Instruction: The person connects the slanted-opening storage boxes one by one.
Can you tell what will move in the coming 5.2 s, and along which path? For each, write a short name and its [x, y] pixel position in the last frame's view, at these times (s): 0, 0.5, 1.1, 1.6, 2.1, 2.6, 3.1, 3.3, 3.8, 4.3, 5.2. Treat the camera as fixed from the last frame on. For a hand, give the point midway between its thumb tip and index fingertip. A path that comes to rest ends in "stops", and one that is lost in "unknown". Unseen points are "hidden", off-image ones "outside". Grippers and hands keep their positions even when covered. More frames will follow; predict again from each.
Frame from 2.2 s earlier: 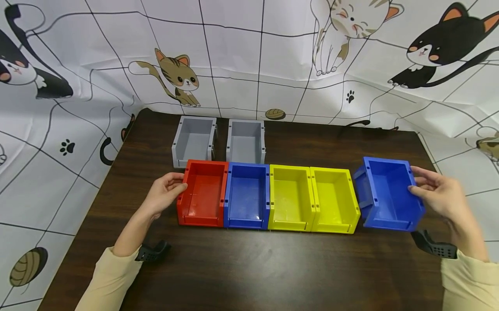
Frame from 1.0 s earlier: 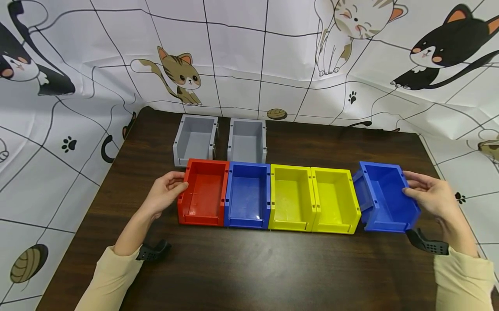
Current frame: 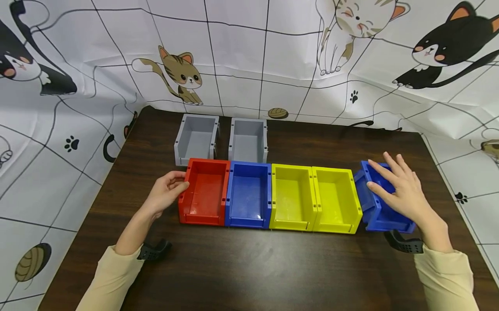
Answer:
blue storage box: [385, 197] [384, 197] [383, 199] [381, 200] [380, 201] [376, 203] stops
right hand: [365, 172] [360, 173] [358, 175] [354, 177] [353, 178] [347, 180] [344, 168] [338, 160] [311, 144] [277, 136] [260, 133]

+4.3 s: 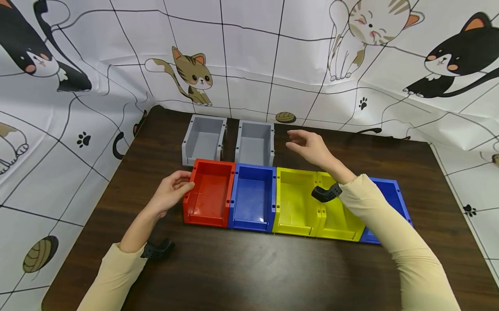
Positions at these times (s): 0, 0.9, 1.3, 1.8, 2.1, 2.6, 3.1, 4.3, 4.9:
connected row of red, blue and yellow storage boxes: [270, 199] [270, 199] [268, 198] [263, 197] [263, 197] [261, 197] [254, 195] [250, 194] [250, 194]
blue storage box: [385, 211] [385, 211] [382, 208] [378, 210] [376, 212] [376, 209] [370, 208] [364, 206] [364, 206]
gray storage box: [255, 144] [255, 143] [259, 143] [279, 137] [298, 134] [336, 138] [376, 155] [424, 198] [423, 203]
left hand: [192, 179] [191, 179] [190, 178] [186, 178] [185, 177] [183, 176] [177, 174] [173, 172] [172, 172]
right hand: [285, 140] [267, 136] [271, 135] [292, 127] [313, 123] [354, 128] [397, 144] [447, 188] [443, 192]

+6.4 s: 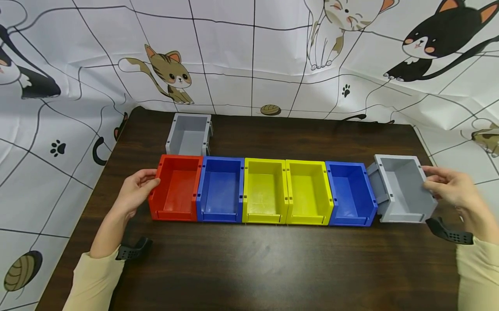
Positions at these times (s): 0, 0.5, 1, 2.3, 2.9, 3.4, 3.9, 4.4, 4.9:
right hand: [414, 175] [421, 176] [416, 177] [371, 167] [369, 169] unknown

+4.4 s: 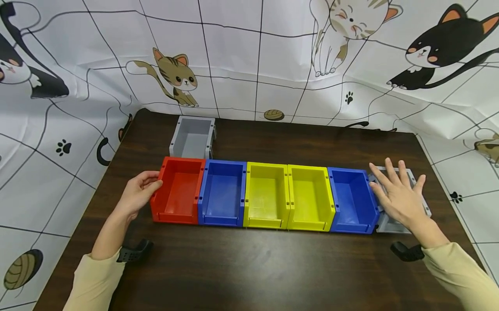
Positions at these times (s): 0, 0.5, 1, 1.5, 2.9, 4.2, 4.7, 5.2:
connected row of red, blue and yellow storage boxes: [240, 194] [240, 194] [240, 194] [240, 194] [240, 194] [240, 194] [226, 193] [225, 191]
blue storage box: [352, 200] [352, 200] [352, 200] [352, 200] [352, 200] [352, 200] [341, 200] [339, 199]
gray storage box: [398, 200] [397, 202] [396, 202] [395, 201] [390, 203] [390, 203] [381, 202] [380, 203]
gray storage box: [193, 140] [193, 140] [193, 140] [193, 140] [193, 140] [192, 140] [194, 138] [205, 118]
left hand: [160, 177] [159, 177] [159, 178] [159, 178] [159, 178] [151, 177] [146, 175] [145, 172]
right hand: [367, 173] [362, 177] [361, 178] [361, 177] [276, 130] [207, 131] [209, 129] [220, 104]

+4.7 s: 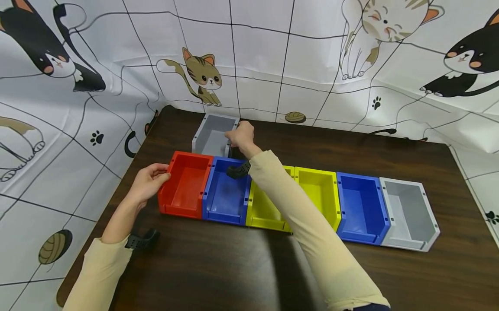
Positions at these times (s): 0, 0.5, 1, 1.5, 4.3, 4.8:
connected row of red, blue and yellow storage boxes: [244, 193] [243, 190] [242, 187] [241, 186] [236, 185] [236, 185]
blue storage box: [363, 208] [361, 208] [355, 210] [356, 207] [350, 203] [350, 203]
gray storage box: [409, 214] [407, 215] [406, 214] [403, 217] [397, 209] [397, 209]
gray storage box: [215, 136] [227, 117] [258, 121] [310, 129] hidden hidden
right hand: [230, 128] [243, 104] [273, 102] [325, 113] unknown

